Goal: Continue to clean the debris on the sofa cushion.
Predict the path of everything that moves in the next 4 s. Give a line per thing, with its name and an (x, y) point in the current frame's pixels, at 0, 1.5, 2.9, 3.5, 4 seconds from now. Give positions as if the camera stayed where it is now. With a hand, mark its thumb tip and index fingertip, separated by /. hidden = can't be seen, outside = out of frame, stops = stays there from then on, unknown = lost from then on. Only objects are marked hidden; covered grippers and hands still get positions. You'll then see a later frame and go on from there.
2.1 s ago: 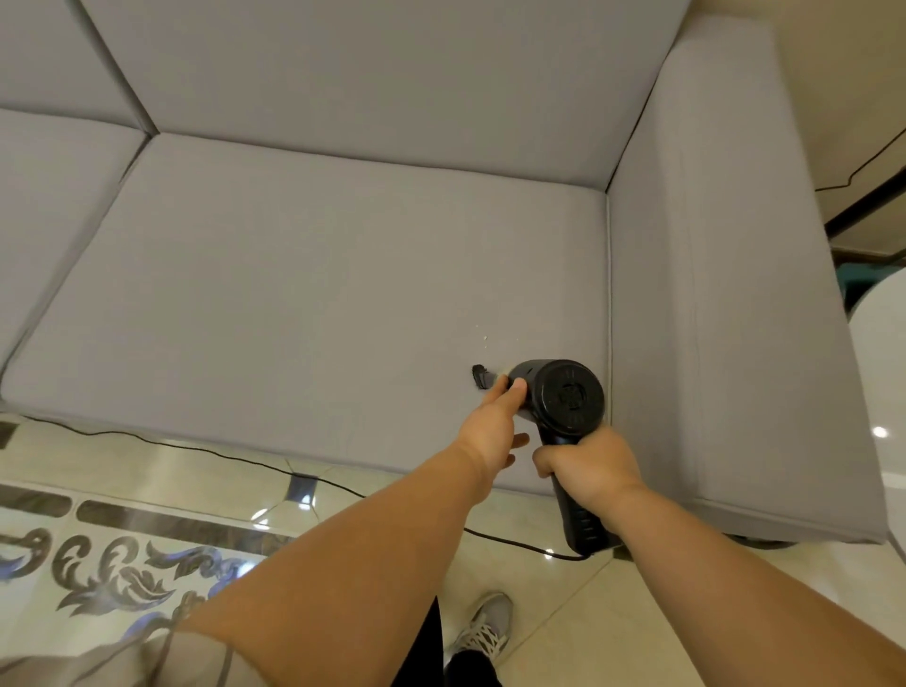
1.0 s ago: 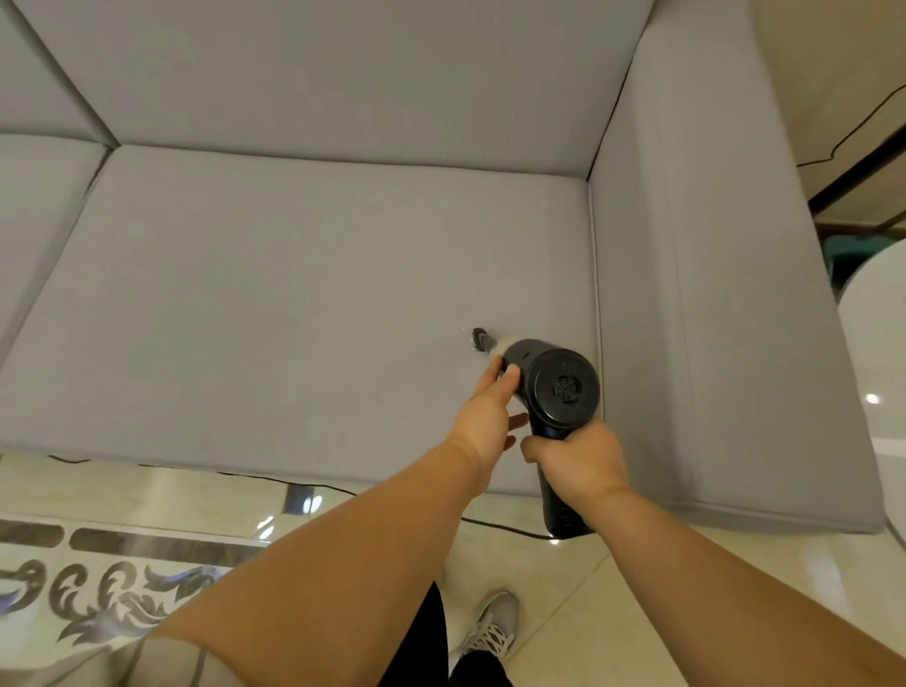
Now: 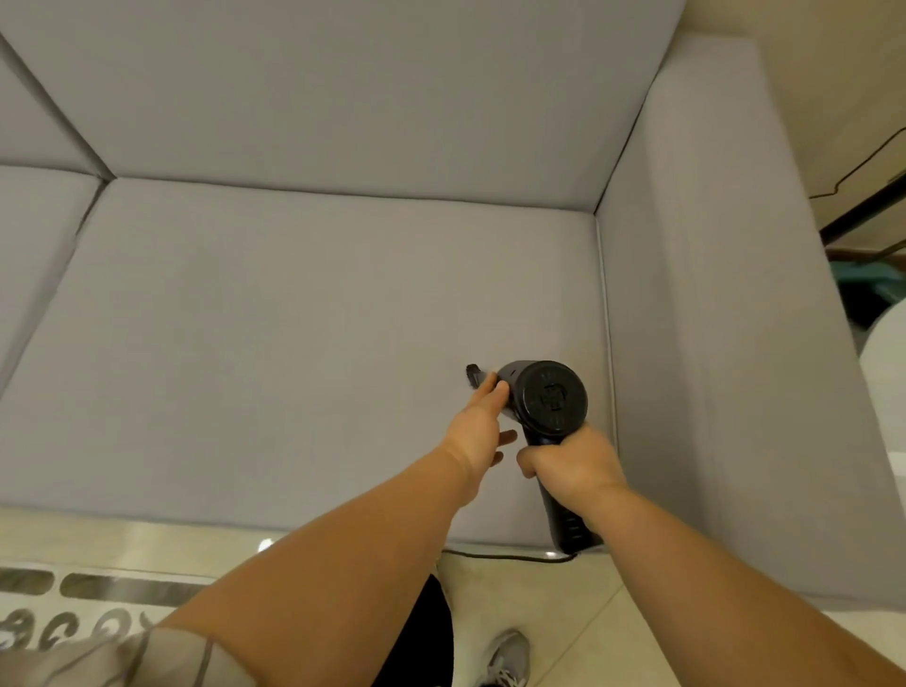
black handheld vacuum cleaner: (544, 408) (581, 421) (601, 476) (537, 342) (578, 402)
left hand: (505, 383)/(500, 369) (548, 383)/(532, 376) (562, 446)/(538, 422) (503, 314)/(492, 315) (540, 375)/(524, 369)
right hand: (521, 463)/(528, 438) (553, 478)/(562, 458) (573, 546)/(582, 521) (516, 396)/(523, 372) (556, 465)/(560, 450)

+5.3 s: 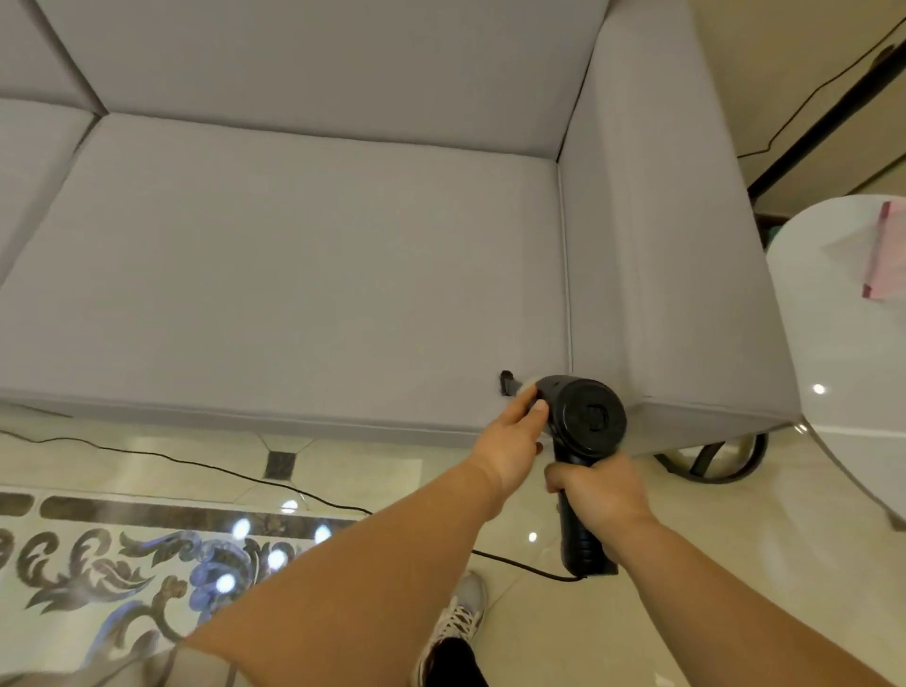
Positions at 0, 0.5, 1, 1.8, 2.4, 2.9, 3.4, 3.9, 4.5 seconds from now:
black handheld vacuum cleaner: (579, 428) (444, 425) (485, 388) (510, 283) (480, 188) (431, 169) (438, 184) (465, 287) (459, 340)
left hand: (542, 400)/(541, 379) (402, 399)/(410, 383) (446, 365)/(450, 351) (474, 258)/(476, 258) (442, 162)/(449, 174) (399, 144)/(406, 154) (408, 151)/(413, 163) (431, 253)/(431, 256) (425, 306)/(422, 306)
right hand: (542, 485)/(554, 467) (413, 486)/(424, 469) (453, 437)/(466, 418) (483, 329)/(494, 310) (452, 230)/(464, 216) (407, 206)/(417, 196) (420, 232)/(427, 220) (446, 343)/(451, 324) (436, 394)/(444, 376)

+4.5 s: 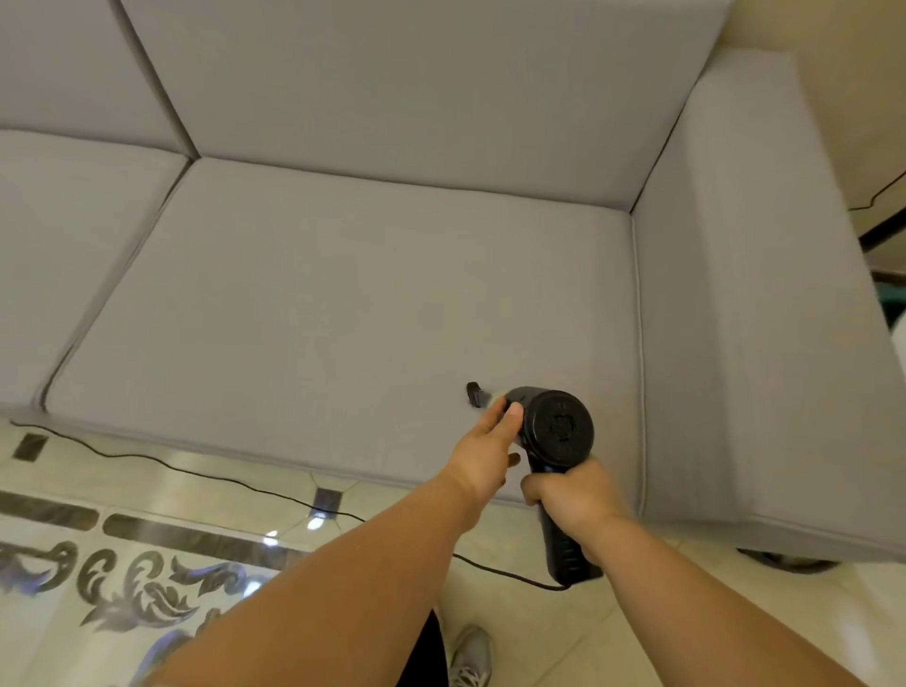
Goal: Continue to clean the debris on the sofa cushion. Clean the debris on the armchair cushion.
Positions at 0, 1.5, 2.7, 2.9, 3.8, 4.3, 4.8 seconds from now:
black handheld vacuum cleaner: (551, 436) (86, 376) hidden hidden outside outside outside
left hand: (519, 402)/(510, 392) outside unknown
right hand: (523, 494)/(531, 473) (94, 518)/(123, 448) unknown

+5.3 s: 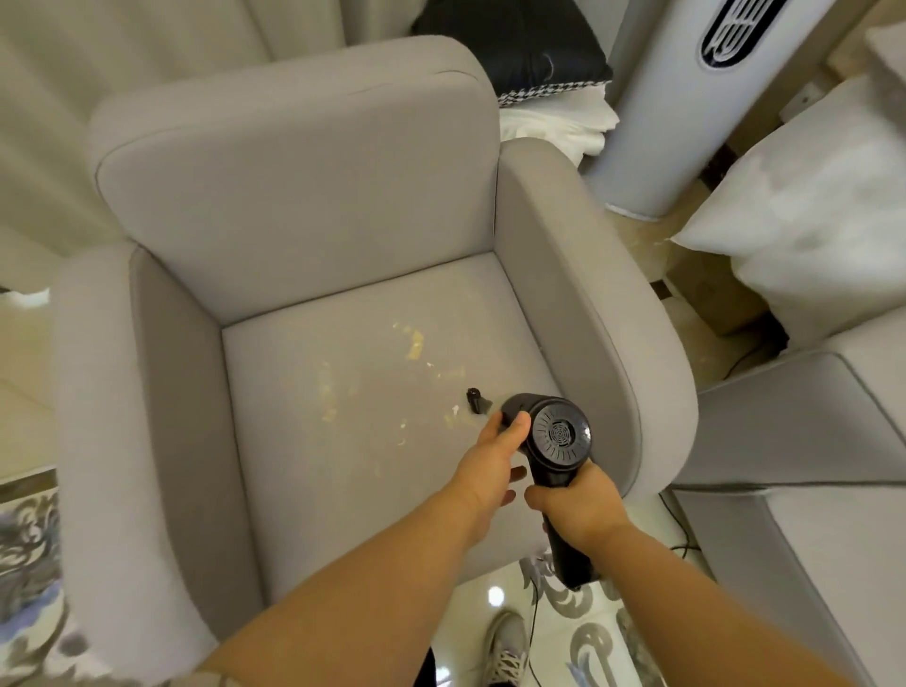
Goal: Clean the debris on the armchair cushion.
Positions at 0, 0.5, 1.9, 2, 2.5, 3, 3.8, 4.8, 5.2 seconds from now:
black handheld vacuum cleaner: (551, 443) (612, 468) (594, 508) (607, 494) (560, 503) (645, 516) (571, 477) (495, 427) (510, 388)
left hand: (527, 414)/(512, 404) (591, 443)/(565, 426) (572, 492)/(541, 465) (582, 477)/(553, 450) (531, 473)/(513, 462) (618, 482)/(600, 468) (542, 447)/(533, 433) (462, 392)/(462, 396) (477, 351)/(472, 353)
right hand: (526, 502)/(535, 477) (589, 528)/(596, 504) (579, 570)/(587, 550) (588, 549)/(597, 529) (550, 562)/(556, 535) (629, 575)/(637, 558) (553, 529)/(563, 507) (477, 488)/(489, 461) (493, 439)/(502, 414)

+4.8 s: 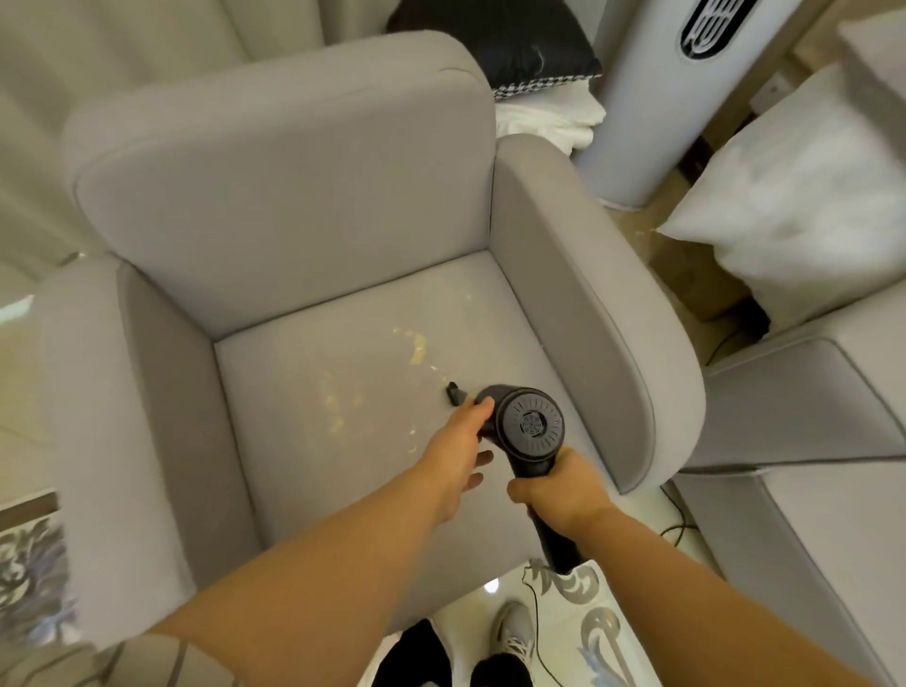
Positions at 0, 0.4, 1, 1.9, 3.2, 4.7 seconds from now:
black handheld vacuum cleaner: (522, 432) (533, 392) (547, 340) (527, 299) (482, 353) (446, 319)
left hand: (488, 400)/(484, 401) (500, 357)/(491, 357) (510, 308)/(499, 313) (490, 277)/(486, 286) (440, 330)/(434, 338) (401, 297)/(399, 306)
right hand: (510, 495)/(518, 466) (520, 443)/(527, 418) (538, 389)/(543, 362) (520, 343)/(525, 315) (485, 410)/(481, 380) (443, 372)/(445, 349)

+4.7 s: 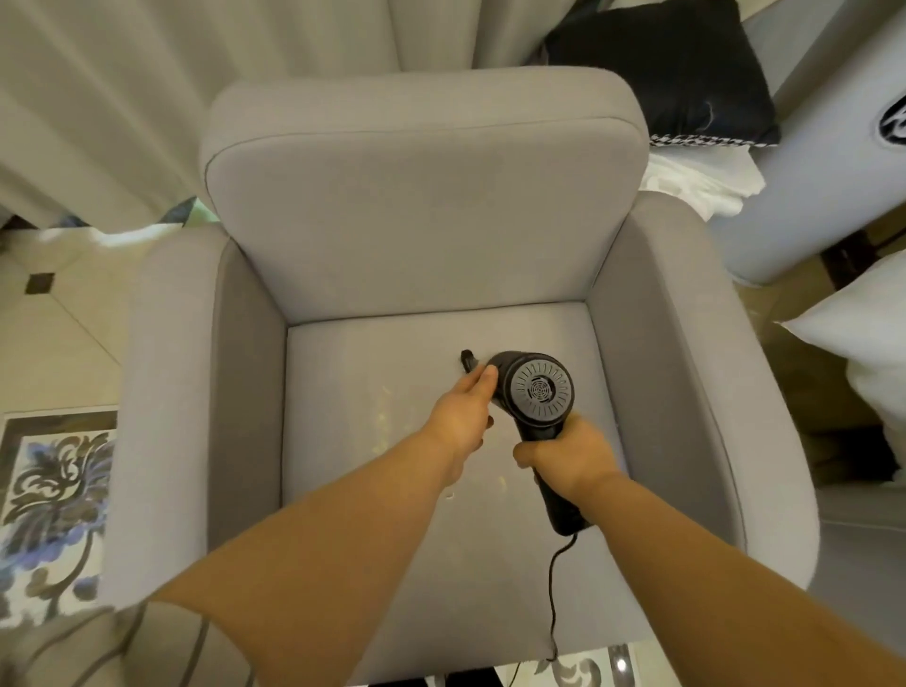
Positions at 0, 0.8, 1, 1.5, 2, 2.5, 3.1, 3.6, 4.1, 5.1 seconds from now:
black handheld vacuum cleaner: (534, 399) (502, 391) (487, 394) (491, 423) (480, 394) (452, 459) (474, 597) (575, 672) (511, 664) (610, 569)
left hand: (493, 365)/(485, 365) (456, 365)/(451, 362) (441, 372)/(440, 368) (440, 401)/(428, 394) (431, 372)/(425, 369) (399, 445)/(397, 435) (420, 586)/(415, 556) (518, 662)/(511, 614) (456, 642)/(453, 602) (566, 532)/(560, 511)
right hand: (515, 458)/(523, 430) (486, 449)/(494, 418) (473, 453)/(481, 421) (485, 495)/(489, 465) (471, 455)/(475, 422) (454, 526)/(456, 490) (473, 678)/(474, 631) outside outside (587, 633)/(597, 598)

